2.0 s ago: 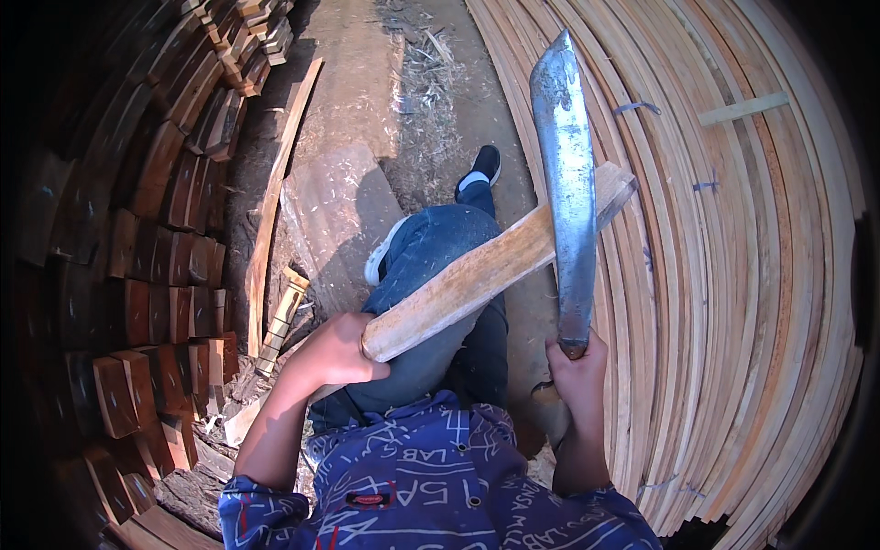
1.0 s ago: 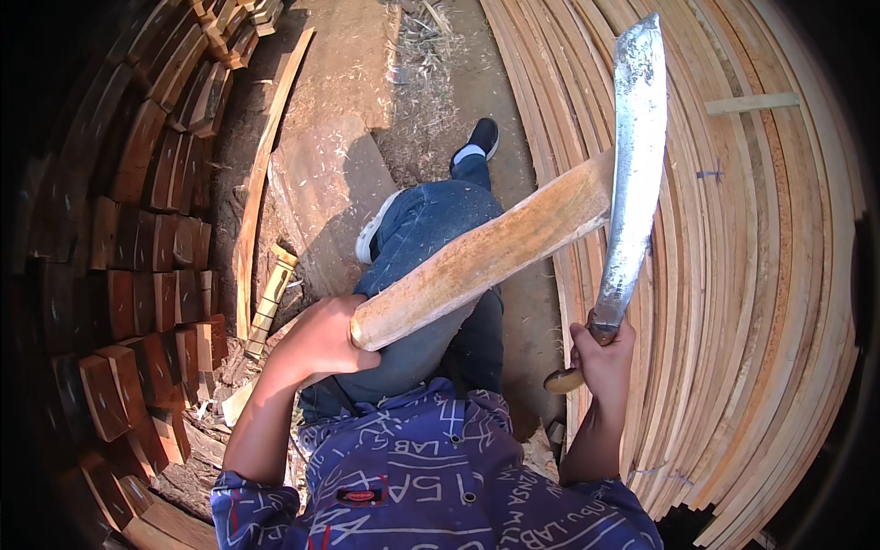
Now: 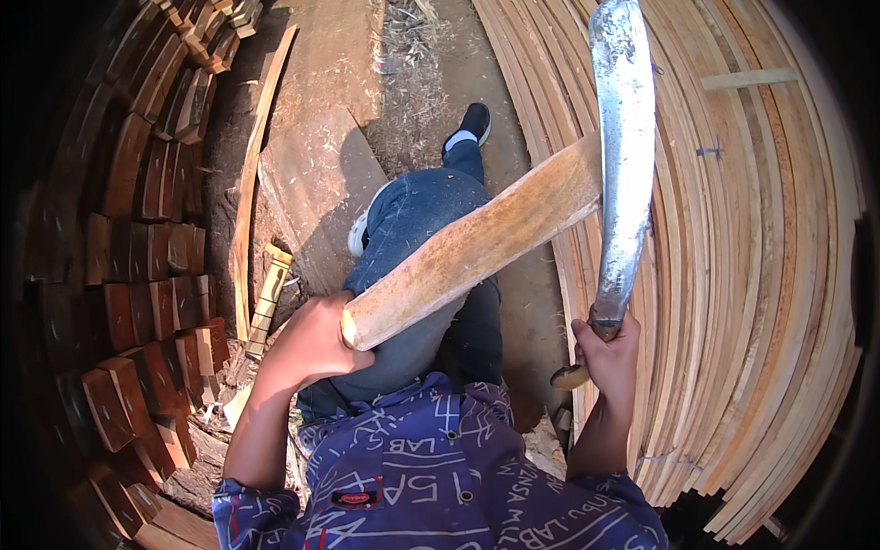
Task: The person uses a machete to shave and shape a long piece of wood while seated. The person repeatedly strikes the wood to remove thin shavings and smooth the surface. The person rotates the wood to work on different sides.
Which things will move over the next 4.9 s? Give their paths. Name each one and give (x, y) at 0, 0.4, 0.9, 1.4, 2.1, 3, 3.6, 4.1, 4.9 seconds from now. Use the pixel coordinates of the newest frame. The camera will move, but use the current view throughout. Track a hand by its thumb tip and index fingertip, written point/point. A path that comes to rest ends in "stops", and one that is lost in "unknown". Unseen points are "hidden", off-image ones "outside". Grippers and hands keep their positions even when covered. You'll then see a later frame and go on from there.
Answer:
steel machete: (627, 186) (593, 187) (489, 203) (609, 169) (608, 172) (597, 182) (562, 187) (566, 194) (573, 184)
right hand: (573, 326)/(580, 323) (559, 332)/(564, 317) (545, 328)/(552, 322) (558, 312)/(563, 297) (562, 316)/(567, 306) (572, 321)/(577, 309) (568, 323)/(571, 305) (568, 331)/(574, 316) (557, 329)/(560, 316)

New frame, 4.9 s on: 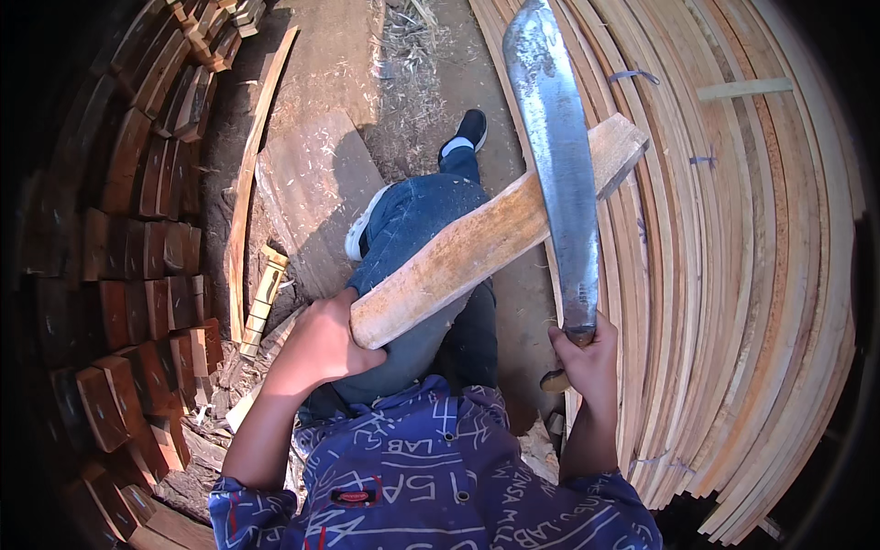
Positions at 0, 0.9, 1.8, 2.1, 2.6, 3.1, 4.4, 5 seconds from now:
steel machete: (569, 192) (573, 184) (501, 212) (554, 198) (598, 190) (522, 211) (560, 214) (465, 191)
long carved piece of wood: (441, 267) (441, 271) (442, 270) (441, 270) (441, 268) (442, 269) (438, 262) (454, 245)
left hand: (376, 351)/(355, 312) (376, 351)/(355, 312) (374, 352)/(358, 308) (378, 350)/(355, 314) (378, 350)/(355, 308) (376, 352)/(354, 308) (367, 344)/(356, 301) (388, 342)/(372, 294)
right hand: (553, 333)/(556, 320) (562, 320)/(568, 312) (549, 339)/(553, 333) (551, 334)/(555, 321) (549, 333)/(554, 324) (552, 344)/(556, 325) (513, 351)/(526, 341) (557, 305)/(573, 290)

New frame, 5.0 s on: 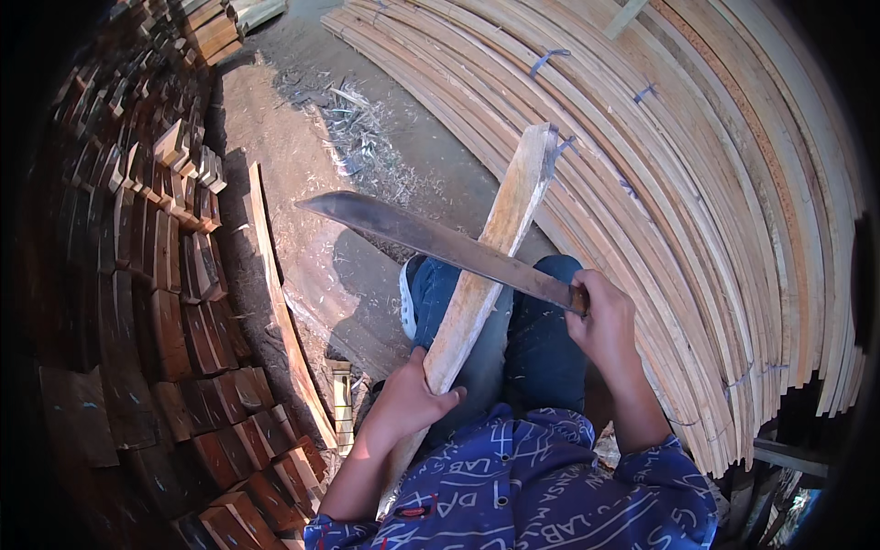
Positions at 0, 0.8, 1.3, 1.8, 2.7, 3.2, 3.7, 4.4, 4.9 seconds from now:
steel machete: (461, 253) (478, 250) (447, 296) (457, 281) (550, 159) (444, 269) (444, 246) (554, 161) (501, 214)
long carved piece of wood: (474, 296) (476, 309) (442, 309) (447, 308) (445, 290) (435, 293) (447, 285) (446, 279) (455, 277)
left hand: (458, 392)/(430, 362) (453, 418)/(442, 389) (437, 412)/(426, 389) (438, 409)/(425, 381) (439, 395)/(426, 369) (435, 395)/(429, 363) (444, 385)/(426, 356) (441, 386)/(421, 360) (443, 383)/(427, 355)
right hand: (574, 302)/(579, 285) (564, 272)/(571, 263) (532, 296)/(541, 284) (546, 265)/(553, 258) (592, 240)/(599, 236) (530, 280)/(541, 265) (534, 276)/(545, 264) (601, 236)/(607, 234) (555, 305)/(561, 305)

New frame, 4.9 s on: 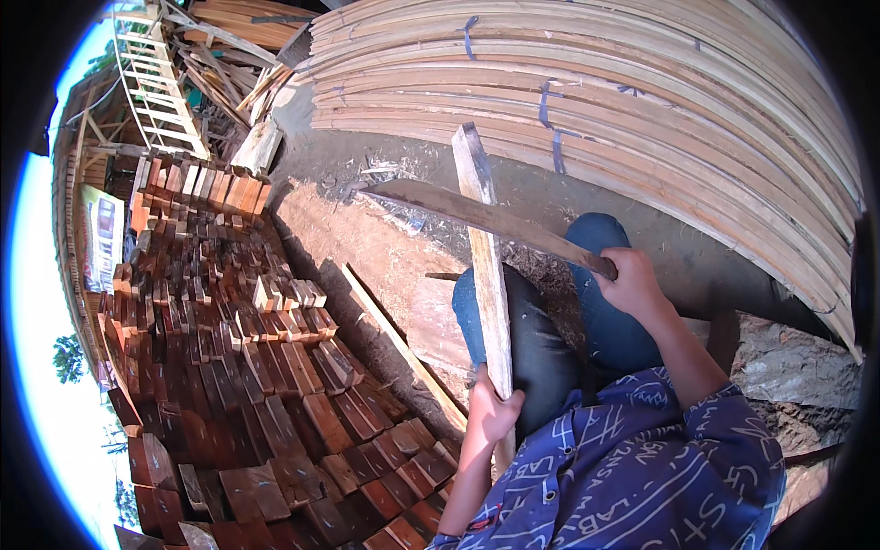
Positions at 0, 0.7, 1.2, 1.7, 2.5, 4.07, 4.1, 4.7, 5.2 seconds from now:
steel machete: (498, 221) (475, 280) (471, 257) (474, 297) (573, 244) (545, 184) (531, 201) (523, 204) (492, 286)
long carved piece of wood: (492, 296) (495, 299) (491, 298) (494, 305) (511, 293) (521, 309) (519, 308) (513, 299) (510, 304)
left hand: (516, 390)/(498, 370) (518, 388)/(496, 372) (517, 388)/(494, 373) (518, 387)/(494, 374) (529, 386)/(497, 377) (545, 375)/(492, 367) (543, 375)/(490, 367) (537, 365)/(488, 364) (537, 371)/(488, 365)
right hand: (596, 272)/(604, 267) (565, 241)/(558, 223) (568, 236)/(568, 221) (559, 257)/(555, 241) (619, 277)/(629, 276) (602, 320)/(621, 316) (598, 321)/(617, 315) (583, 289)/(599, 288) (584, 325)/(585, 309)

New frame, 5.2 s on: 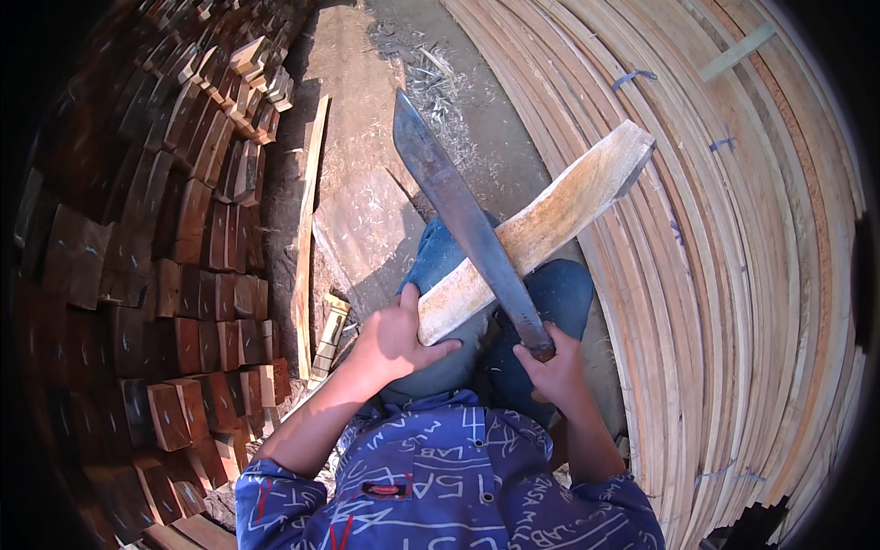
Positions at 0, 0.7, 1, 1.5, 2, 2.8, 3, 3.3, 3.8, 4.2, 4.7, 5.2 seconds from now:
steel machete: (477, 241) (504, 234) (542, 226) (541, 225) (475, 217) (455, 247) (654, 163) (666, 241) (670, 255) (648, 294) (621, 299) (633, 296)
long carved piece of wood: (483, 271) (481, 269) (483, 272) (490, 281) (473, 266) (476, 277) (460, 252) (491, 251) (516, 298) (500, 320) (462, 332) (469, 335)
left hand: (454, 346)/(412, 302) (448, 350)/(411, 301) (425, 351)/(417, 306) (408, 365)/(422, 349) (400, 353)/(417, 348) (413, 360)/(421, 351) (396, 368)/(409, 353) (418, 362)/(417, 350) (457, 356)/(433, 313) (429, 364)/(406, 305) (348, 384)/(352, 362) (347, 386)/(353, 386)
right hand: (522, 343)/(532, 332) (525, 349)/(533, 341) (527, 348)/(535, 341) (543, 331)/(554, 324) (560, 304)/(573, 294) (565, 264)/(575, 251) (651, 246)/(658, 260) (621, 292)/(622, 306) (602, 283)/(597, 289) (615, 288)/(603, 280) (615, 286)/(598, 278) (621, 285)/(608, 282)

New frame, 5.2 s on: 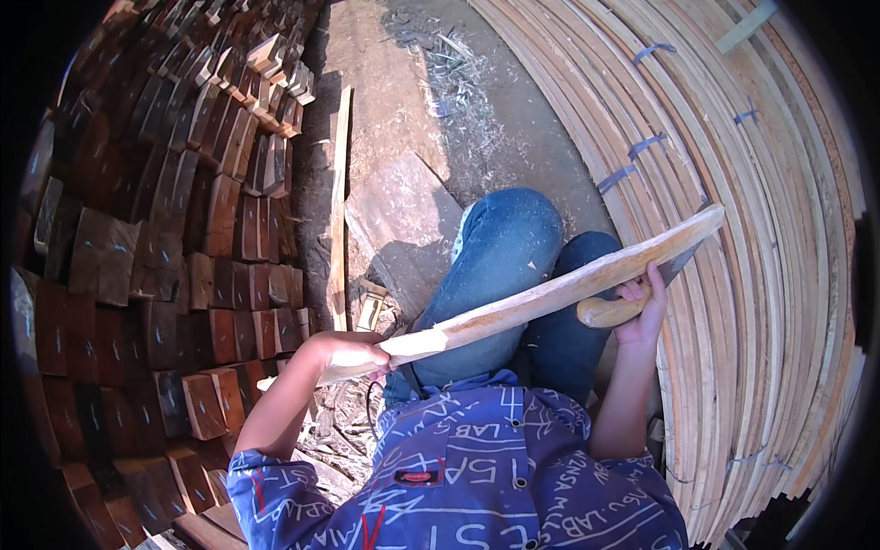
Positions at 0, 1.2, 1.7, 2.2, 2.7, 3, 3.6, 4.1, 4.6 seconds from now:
steel machete: (667, 271) (478, 257) (624, 190) (537, 228) (561, 171) (481, 225) (494, 246) (602, 186) (617, 192)
long carved piece of wood: (506, 312) (541, 246) (546, 246) (546, 225) (548, 220) (537, 208) (550, 233) (550, 248) (549, 254)
left hand: (384, 367)/(391, 368) (435, 342)/(435, 322) (442, 348)/(439, 318) (434, 341)/(431, 318) (436, 337)/(433, 314) (429, 336)/(430, 313) (440, 335)/(428, 309) (445, 336)/(431, 310) (445, 340)/(429, 308)
right hand: (655, 260)/(642, 257) (579, 307)/(588, 297) (655, 285)/(664, 285) (637, 262)/(646, 255) (624, 271)/(633, 270) (573, 292)/(581, 285) (570, 320)/(581, 318) (598, 308)/(605, 314) (598, 294)/(610, 300)

